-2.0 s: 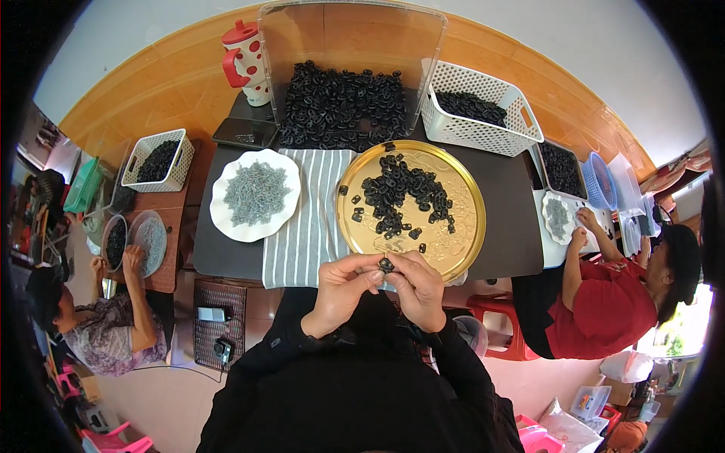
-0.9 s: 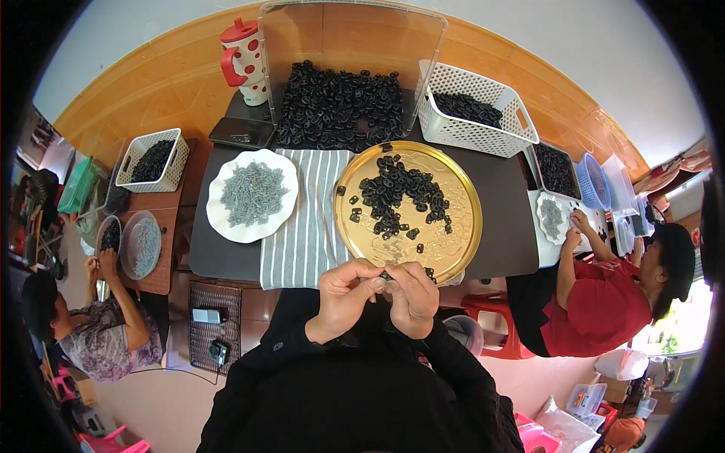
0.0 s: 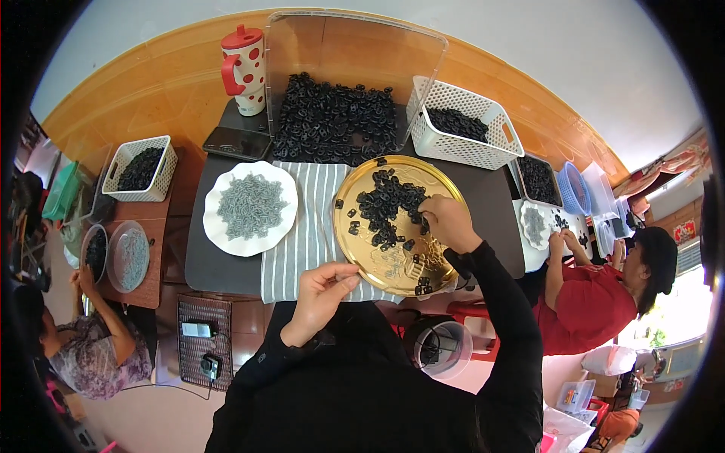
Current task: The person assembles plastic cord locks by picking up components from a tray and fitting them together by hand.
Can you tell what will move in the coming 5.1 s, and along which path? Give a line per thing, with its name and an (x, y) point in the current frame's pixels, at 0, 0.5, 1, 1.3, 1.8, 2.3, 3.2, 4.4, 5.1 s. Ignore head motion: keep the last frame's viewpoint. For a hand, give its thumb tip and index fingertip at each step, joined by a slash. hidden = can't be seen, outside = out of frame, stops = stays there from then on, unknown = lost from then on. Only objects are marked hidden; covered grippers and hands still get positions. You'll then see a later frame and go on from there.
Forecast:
black cord lock plunger: hidden hidden (409, 239) (387, 281) (381, 283) (369, 276) (377, 281) stops
left hand: (356, 280)/(359, 269) (362, 284)/(368, 274) (366, 282)/(371, 272) (378, 285)/(386, 273) (373, 285)/(380, 277) (365, 279)/(370, 265) (373, 286)/(378, 269) (369, 288)/(372, 272) (373, 290)/(376, 275)
right hand: (428, 214)/(424, 209) (418, 226)/(420, 220) (416, 236)/(422, 233) (391, 301)/(392, 295) (388, 299)/(388, 291) (408, 271)/(407, 267) (385, 278)/(382, 276) (433, 241)/(430, 235) (428, 245)/(429, 237)

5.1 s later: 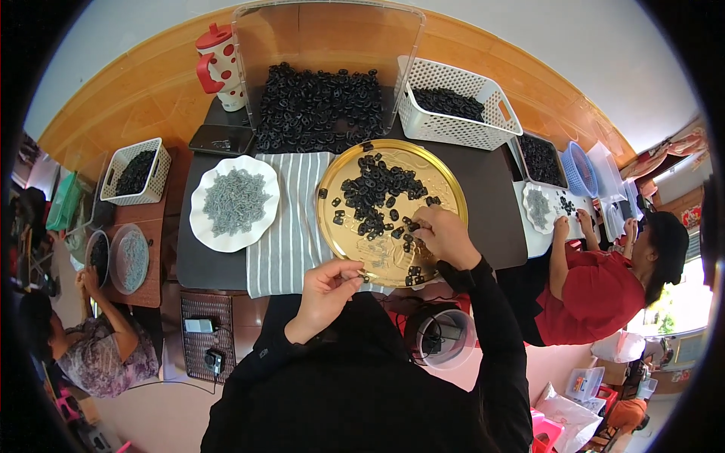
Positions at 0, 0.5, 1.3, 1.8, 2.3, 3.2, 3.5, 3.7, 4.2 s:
black cord lock housing: hidden hidden (407, 247) (407, 253) (386, 261) (362, 271) (362, 271) (362, 270) (366, 274)
right hand: (420, 232)/(421, 224) (424, 252)/(423, 249) (413, 252)/(419, 245) (415, 252)/(419, 247) (393, 261)/(389, 256) (371, 272)/(368, 270) (370, 273)/(368, 268) (368, 279)/(365, 265) (369, 283)/(371, 266)

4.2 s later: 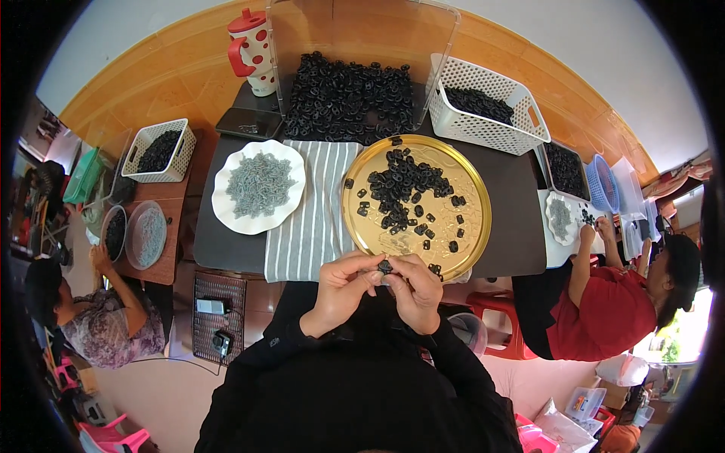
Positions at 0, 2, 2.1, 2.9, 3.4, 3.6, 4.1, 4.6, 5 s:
black cord lock housing: hidden hidden hidden (388, 256) (384, 261) (382, 269) (359, 256) (345, 246) (343, 246)
black cord lock plunger: hidden hidden hidden hidden hidden hidden hidden (429, 244) (392, 271)
left hand: (377, 274)/(385, 256) (364, 275)/(372, 262) (364, 275)/(372, 262) (377, 257)/(391, 248) (374, 260)/(386, 255) (372, 271)/(380, 262) (360, 263)/(362, 257) (340, 248)/(340, 244) (388, 278)/(394, 262)
right hand: (388, 276)/(391, 259) (433, 218)/(426, 208) (428, 216)/(422, 207) (396, 258)/(394, 253) (393, 263)/(391, 259) (390, 272)/(386, 265) (429, 255)/(427, 246) (433, 248)/(435, 243) (398, 270)/(398, 267)

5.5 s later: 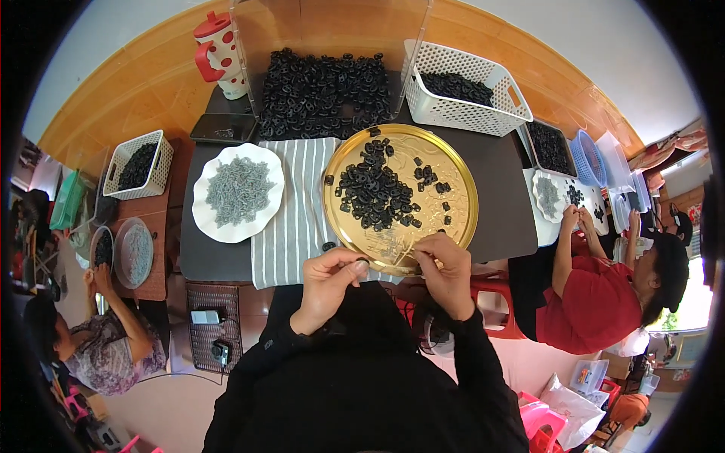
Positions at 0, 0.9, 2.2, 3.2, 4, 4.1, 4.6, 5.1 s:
black cord lock housing: (328, 246) (328, 246) (328, 246) (330, 247) (345, 263) stops
black cord lock plunger: (365, 262) (367, 262) (373, 263) (358, 275) (351, 275) (351, 274) (356, 268) hidden
left hand: (362, 264)/(366, 256) (358, 264)/(365, 256) (362, 266)/(369, 260) (327, 251)/(330, 247) (337, 262)/(343, 261) (340, 264)/(346, 264) (351, 275)/(350, 252) (354, 277)/(350, 255)
right hand: (418, 253)/(416, 249) (409, 257)/(409, 252) (376, 266)/(379, 268) (368, 273)/(367, 277) (358, 272)/(362, 278) (358, 271)/(362, 277) (360, 267)/(357, 270) (361, 267)/(358, 270)

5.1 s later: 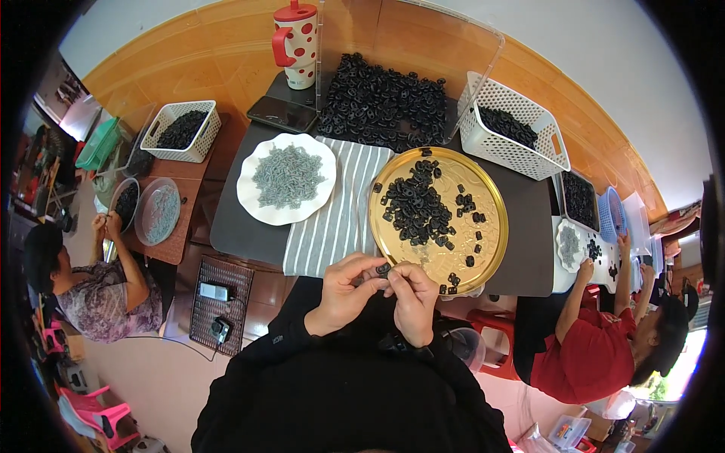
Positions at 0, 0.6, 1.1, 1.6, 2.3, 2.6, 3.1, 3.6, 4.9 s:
black cord lock plunger: hidden hidden hidden hidden hidden hidden (439, 215) (420, 276) (395, 272)
left hand: (384, 282)/(386, 261) (383, 281)/(387, 263) (384, 288)/(391, 268) (387, 289)/(393, 271) (378, 283)/(387, 261) (372, 280)/(379, 269) (379, 279)/(384, 269) (413, 279)/(419, 275) (392, 278)/(396, 263)
right hand: (392, 274)/(389, 277) (393, 276)/(390, 278) (391, 283)/(395, 267) (393, 282)/(396, 276) (531, 138)/(526, 133) (457, 201)/(455, 198) (443, 219)/(447, 218) (427, 282)/(429, 276) (425, 276)/(425, 270)

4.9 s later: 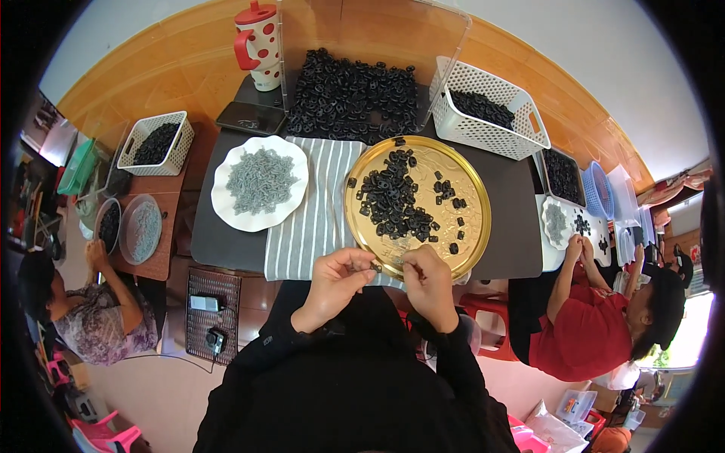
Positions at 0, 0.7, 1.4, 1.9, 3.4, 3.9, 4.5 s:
black cord lock plunger: (375, 267) (384, 278) (383, 277) (380, 277) (380, 277) (383, 273) (382, 267)
black cord lock housing: hidden hidden hidden hidden (432, 245) (420, 248) (388, 262)
small metal spring: (400, 263) (381, 269) (379, 270) (377, 271) (378, 272) (381, 267) (380, 261)
right hand: (408, 268)/(407, 262) (390, 271)/(387, 270) (389, 275)/(388, 278) (423, 261)/(420, 251) (441, 250)/(438, 237) (425, 251)/(416, 241) (397, 260)/(391, 256)

